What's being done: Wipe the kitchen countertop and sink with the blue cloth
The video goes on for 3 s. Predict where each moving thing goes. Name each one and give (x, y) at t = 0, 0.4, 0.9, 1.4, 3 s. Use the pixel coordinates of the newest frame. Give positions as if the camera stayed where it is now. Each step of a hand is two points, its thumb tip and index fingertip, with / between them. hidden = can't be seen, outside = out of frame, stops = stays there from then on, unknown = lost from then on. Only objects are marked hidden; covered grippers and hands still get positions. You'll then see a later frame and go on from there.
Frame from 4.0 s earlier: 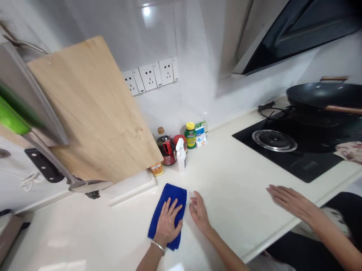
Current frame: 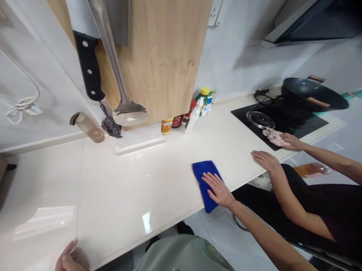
blue cloth: (208, 184) (209, 187) (163, 208) (111, 233) (185, 193)
left hand: (66, 258)/(73, 243) (76, 250)/(81, 240) outside unknown
right hand: (208, 191)/(202, 178) (203, 194)/(201, 179) (157, 219)/(156, 199) (103, 247)/(98, 224) (178, 193)/(181, 180)

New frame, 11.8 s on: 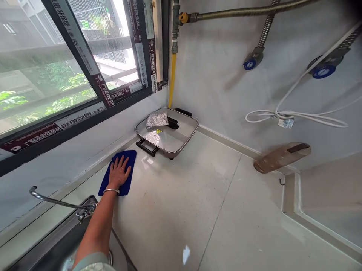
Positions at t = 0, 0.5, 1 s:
blue cloth: (118, 172) (147, 177) (227, 237)
left hand: (130, 167)/(128, 158) (158, 173)/(155, 162) (244, 248)/(254, 231)

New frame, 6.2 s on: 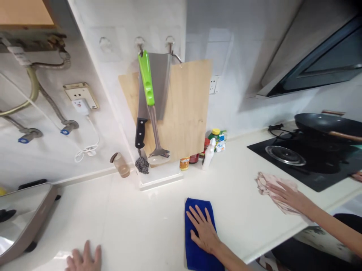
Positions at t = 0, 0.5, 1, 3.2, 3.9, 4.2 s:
blue cloth: (202, 233) (193, 206) (162, 216) (255, 231) (211, 256) (176, 269)
left hand: (99, 246)/(89, 240) (95, 250)/(86, 245) (96, 252)/(87, 247) (101, 244)/(91, 240) (100, 249)/(91, 244) (96, 256)/(89, 248)
right hand: (195, 231)/(186, 212) (187, 204)/(182, 190) (155, 217)/(150, 199) (247, 226)/(247, 211) (205, 262)/(203, 237) (168, 269)/(168, 242)

